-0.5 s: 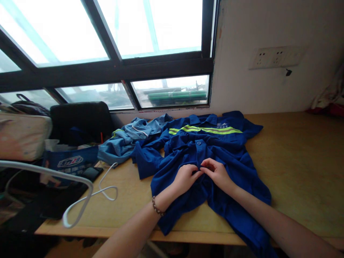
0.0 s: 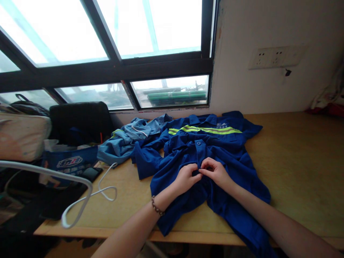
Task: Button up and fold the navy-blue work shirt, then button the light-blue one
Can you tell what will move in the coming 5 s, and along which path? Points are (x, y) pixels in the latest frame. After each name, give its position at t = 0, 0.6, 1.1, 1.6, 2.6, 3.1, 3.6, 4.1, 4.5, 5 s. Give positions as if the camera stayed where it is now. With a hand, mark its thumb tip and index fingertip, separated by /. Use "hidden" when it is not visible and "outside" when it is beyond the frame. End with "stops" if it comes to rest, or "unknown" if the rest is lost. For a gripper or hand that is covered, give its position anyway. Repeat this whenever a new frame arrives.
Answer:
left hand: (201, 175)/(200, 176) (204, 174)/(201, 174) (200, 175)/(199, 175) (202, 176)/(200, 175) (200, 175)/(199, 176) (202, 176)/(199, 179) (195, 204)/(195, 208) (201, 175)/(196, 175) (198, 171)/(193, 175) (195, 176)/(189, 174)
right hand: (200, 171)/(202, 170) (204, 167)/(205, 170) (201, 170)/(203, 170) (203, 168)/(207, 168) (200, 169)/(205, 166) (204, 165)/(207, 168) (221, 150)/(220, 147) (224, 146)/(222, 149) (229, 143)/(225, 149) (225, 156)/(220, 149)

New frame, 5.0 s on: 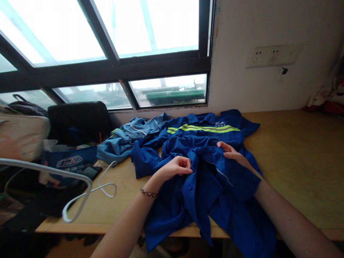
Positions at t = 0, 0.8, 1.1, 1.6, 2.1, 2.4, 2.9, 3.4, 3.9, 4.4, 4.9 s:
left hand: (192, 172)/(187, 171) (203, 193)/(205, 188) (198, 165)/(196, 164) (203, 174)/(200, 173) (202, 173)/(199, 173) (201, 170)/(198, 171) (200, 170)/(198, 169) (198, 169)/(196, 171) (198, 167)/(198, 170) (196, 166)/(197, 168) (199, 166)/(196, 168)

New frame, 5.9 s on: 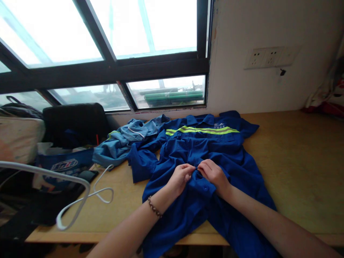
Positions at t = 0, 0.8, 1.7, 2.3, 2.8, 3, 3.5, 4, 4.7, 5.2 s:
left hand: (196, 168)/(194, 170) (196, 170)/(193, 165) (197, 175)/(196, 179) (200, 172)/(198, 175) (200, 173)/(203, 168) (200, 174)/(202, 172) (195, 165)/(190, 169) (190, 161)/(189, 164) (187, 159)/(183, 166) (197, 176)/(197, 174)
right hand: (201, 169)/(198, 171) (200, 169)/(201, 173) (199, 169)/(202, 175) (201, 171)/(200, 175) (200, 170)/(199, 172) (199, 169)/(201, 175) (194, 180)/(194, 175) (198, 184)/(191, 173) (204, 163)/(203, 162) (204, 163)/(204, 161)

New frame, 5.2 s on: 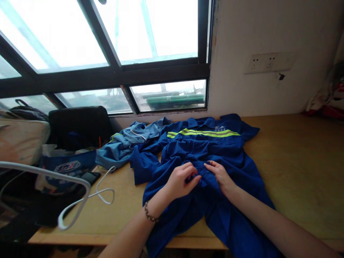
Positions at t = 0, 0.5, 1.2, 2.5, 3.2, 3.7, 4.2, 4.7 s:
left hand: (199, 178)/(198, 176) (202, 187)/(200, 190) (199, 189)/(200, 189) (200, 174)/(196, 175) (199, 172)/(196, 174) (198, 174)/(194, 168) (199, 179)/(200, 170) (199, 178)/(200, 170)
right hand: (205, 165)/(206, 163) (208, 161)/(208, 162) (205, 167)/(207, 163) (201, 169)/(199, 172) (200, 176)/(200, 173) (199, 174)/(201, 175) (200, 173)/(204, 180) (198, 171)/(204, 182)

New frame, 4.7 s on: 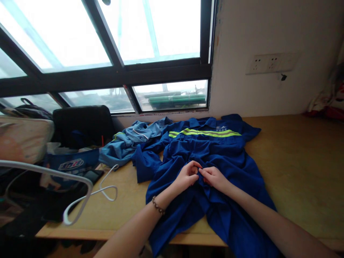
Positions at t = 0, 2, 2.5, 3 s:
navy-blue work shirt with yellow reflective stripe: (203, 163) hidden hidden (222, 184)

